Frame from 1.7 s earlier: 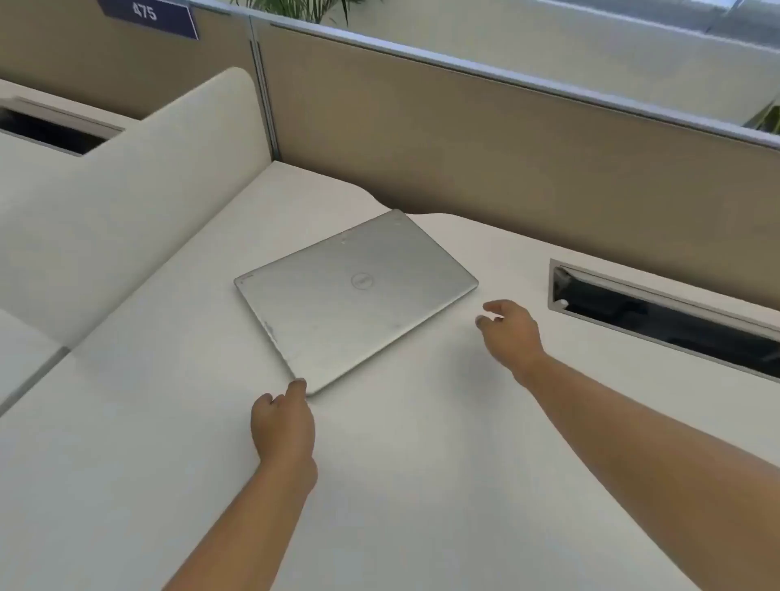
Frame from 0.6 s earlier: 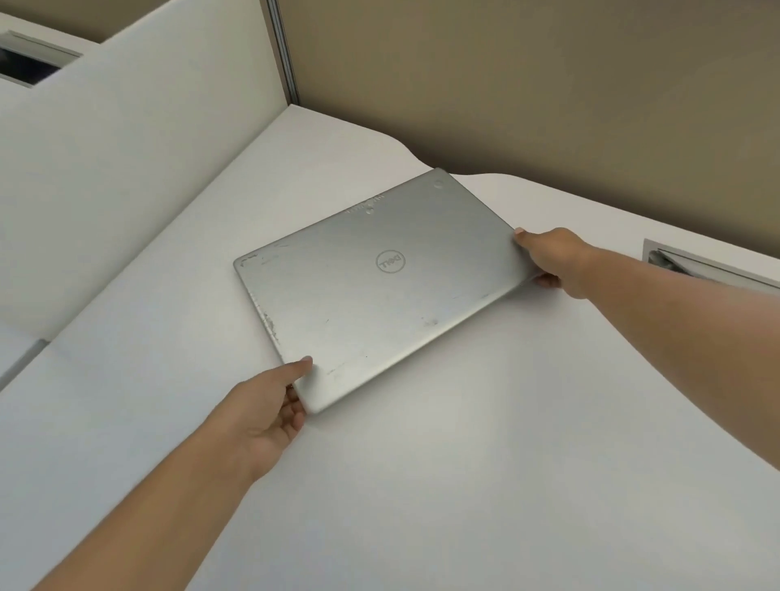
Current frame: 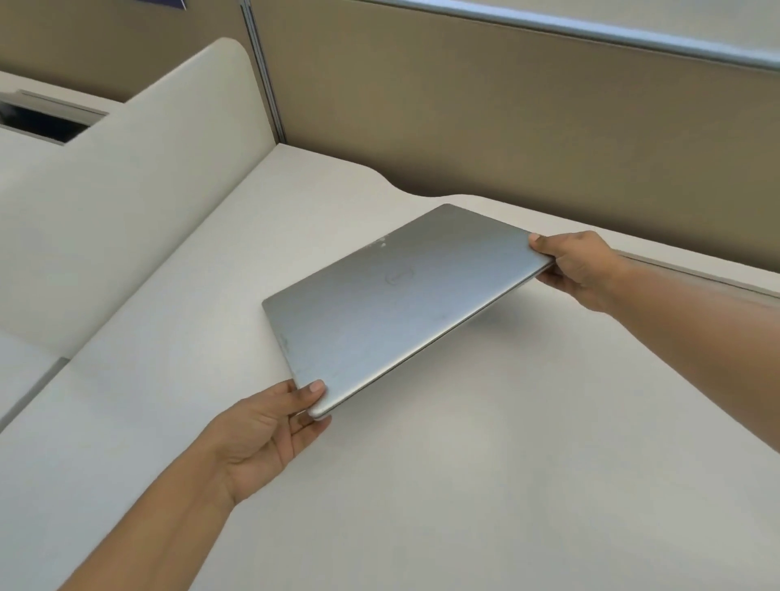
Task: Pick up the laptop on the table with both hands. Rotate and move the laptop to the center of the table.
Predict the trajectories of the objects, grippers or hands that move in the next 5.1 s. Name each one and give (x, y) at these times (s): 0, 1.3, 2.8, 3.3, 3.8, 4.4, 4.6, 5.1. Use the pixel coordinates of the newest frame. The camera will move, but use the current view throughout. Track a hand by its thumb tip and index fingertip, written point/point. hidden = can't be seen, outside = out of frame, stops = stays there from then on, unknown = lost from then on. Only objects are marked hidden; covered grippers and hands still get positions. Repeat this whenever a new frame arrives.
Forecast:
silver Dell laptop: (399, 280) (572, 542) (563, 556) (562, 553) (558, 547) (542, 538) (538, 548) outside
left hand: (322, 394)/(331, 381) outside outside outside outside outside (382, 585)/(380, 582) (392, 568)/(392, 567)
right hand: (526, 239)/(529, 247) (748, 496)/(713, 484) (701, 554)/(720, 525) (689, 543)/(708, 533) (666, 496)/(698, 502) (695, 516)/(704, 525) (709, 562)/(717, 576) outside

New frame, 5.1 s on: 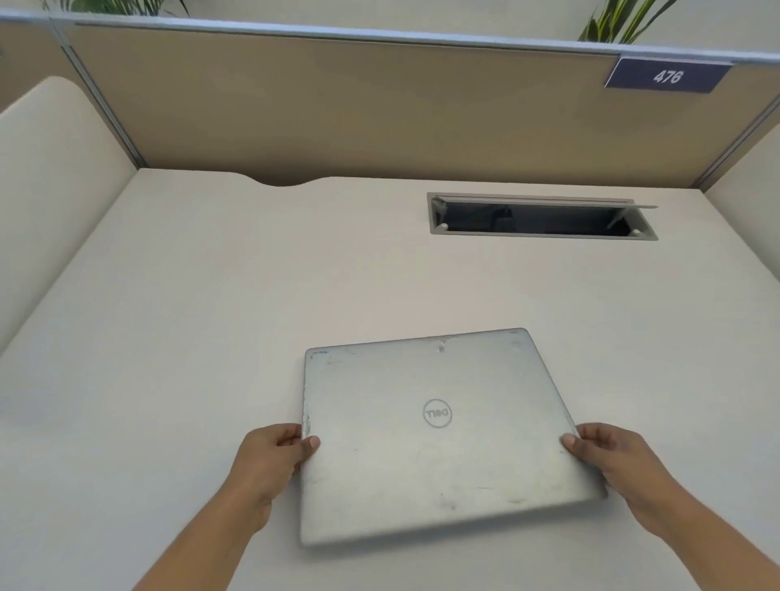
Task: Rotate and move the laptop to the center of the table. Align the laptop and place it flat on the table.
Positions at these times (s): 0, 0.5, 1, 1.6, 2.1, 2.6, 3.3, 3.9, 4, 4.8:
silver Dell laptop: (436, 416) (441, 425) (441, 427) (441, 427) (441, 427) (440, 426) (435, 327) (425, 288) stops
left hand: (317, 443)/(318, 444) (320, 434)/(323, 426) (383, 429)/(359, 394) (400, 438)/(380, 405) (351, 432)/(294, 398) (357, 437)/(312, 426) (360, 336)/(321, 330) (360, 298)/(323, 294) (361, 298)/(323, 296) (389, 298)/(360, 265)
right hand: (564, 442)/(564, 447) (572, 475)/(574, 472) (540, 458)/(562, 423) (500, 438)/(511, 400) (532, 448)/(572, 425) (559, 417)/(563, 443) (550, 314)/(544, 343) (531, 264)/(524, 299) (530, 267)/(524, 301) (454, 298)/(477, 265)

